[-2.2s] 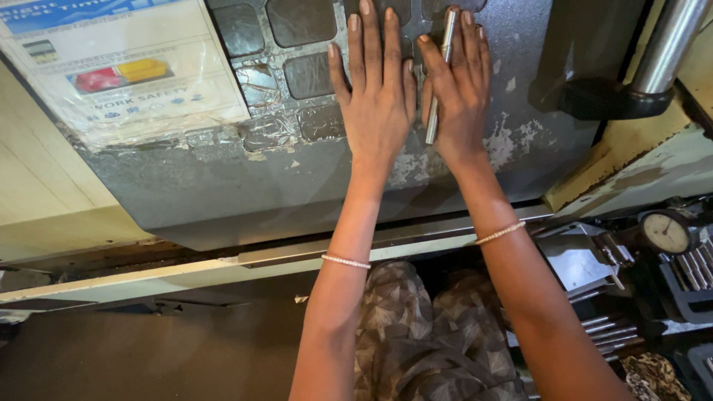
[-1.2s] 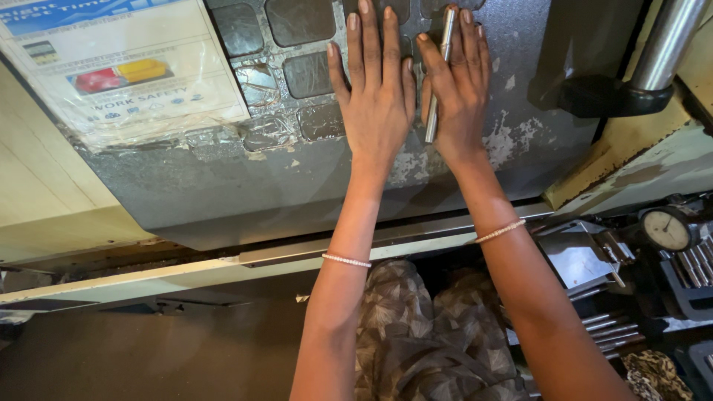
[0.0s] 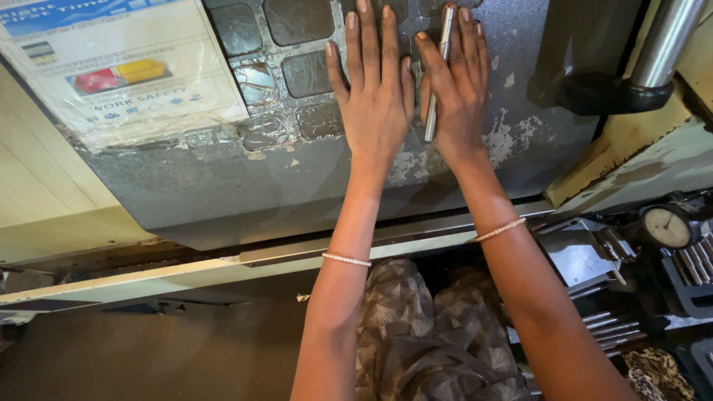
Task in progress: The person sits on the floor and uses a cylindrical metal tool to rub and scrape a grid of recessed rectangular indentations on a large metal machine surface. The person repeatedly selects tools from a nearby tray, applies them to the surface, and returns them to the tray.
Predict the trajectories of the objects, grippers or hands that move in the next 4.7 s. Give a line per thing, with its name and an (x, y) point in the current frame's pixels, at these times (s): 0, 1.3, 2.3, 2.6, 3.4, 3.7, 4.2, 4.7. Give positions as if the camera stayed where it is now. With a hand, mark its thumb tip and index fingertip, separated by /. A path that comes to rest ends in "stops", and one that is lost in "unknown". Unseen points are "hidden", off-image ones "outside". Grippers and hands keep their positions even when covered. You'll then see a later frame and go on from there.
gray sliding machine door with handle: (321, 119) (321, 119) (321, 119) (321, 119) (321, 119) (321, 119) (321, 119) (380, 103)
cylindrical steel rod: (439, 74) (439, 72) (438, 72) (438, 73) (436, 74) (443, 79) (646, 184) (668, 191)
left hand: (404, 59)/(385, 13) (403, 57)/(383, 10) (402, 57)/(382, 11) (402, 57)/(381, 10) (401, 59)/(381, 11) (400, 65)/(386, 19) (621, 38)/(591, 16) (690, 10)/(652, 28)
right hand: (426, 64)/(419, 36) (426, 62)/(417, 34) (425, 62)/(418, 34) (425, 62)/(418, 34) (425, 65)/(417, 35) (432, 67)/(428, 42) (653, 152)/(640, 145) (680, 159)/(664, 154)

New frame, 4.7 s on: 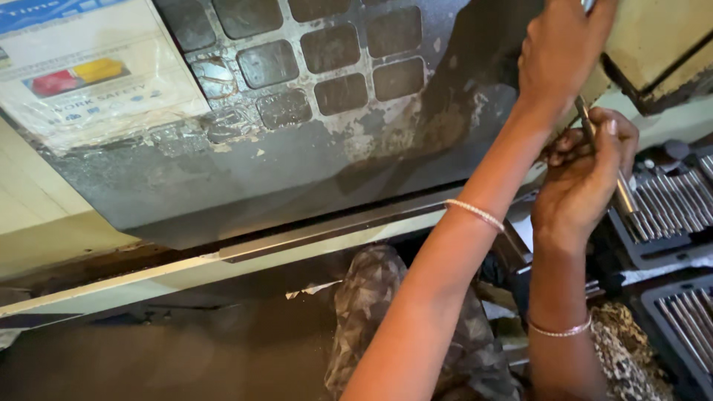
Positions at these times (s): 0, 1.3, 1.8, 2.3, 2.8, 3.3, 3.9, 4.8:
gray sliding machine door with handle: (341, 94) (204, 128) (192, 142) (201, 147) (202, 148) (203, 151) stops
cylindrical steel rod: (606, 158) (615, 102) (507, 83) (426, 57) (445, 46) (423, 55) (443, 39) (454, 35)
cylindrical steel rod: hidden outside outside (434, 21) (487, 8) (458, 16) (463, 12) (465, 13)
left hand: outside/(587, 10) (406, 43)/(392, 42) (399, 45)/(372, 53) (424, 42)/(392, 51) (430, 45)/(397, 53) (431, 46)/(405, 57) (434, 44)/(406, 54) (437, 42)/(412, 64)
right hand: (614, 128)/(601, 125) (634, 75)/(595, 92) (503, 42)/(490, 64) (420, 11)/(410, 23) outside/(447, 7) outside/(419, 13) (434, 19)/(443, 13) (434, 28)/(440, 24)

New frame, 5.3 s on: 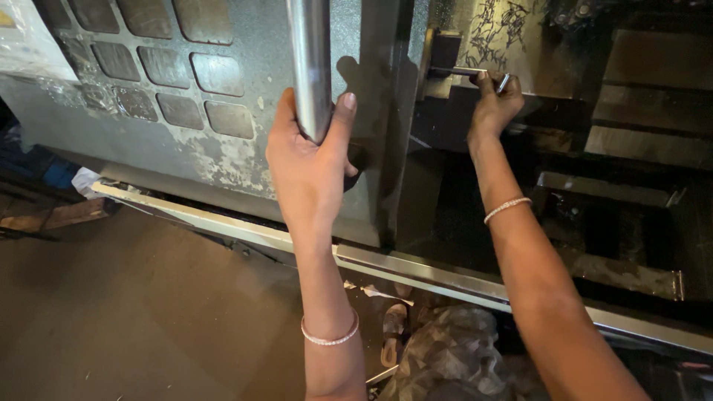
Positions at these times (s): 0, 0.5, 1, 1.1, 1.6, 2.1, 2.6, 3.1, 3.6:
gray sliding machine door with handle: (179, 111) (181, 109) (187, 103) (187, 100) (211, 112) (237, 158) (275, 142) (281, 137) (283, 137)
cylindrical steel rod: (501, 87) (484, 108) (470, 177) (485, 183) (560, 232) (684, 365) outside outside outside
left hand: (348, 93)/(331, 112) (351, 83)/(335, 97) (346, 73)/(331, 80) (349, 69)/(333, 76) (433, 79)/(411, 79) outside/(669, 128) outside outside outside
right hand: (481, 70)/(489, 70) (481, 64)/(487, 65) (471, 142)/(471, 138) (487, 149)/(490, 146) (578, 189)/(579, 196) (690, 305)/outside outside outside outside

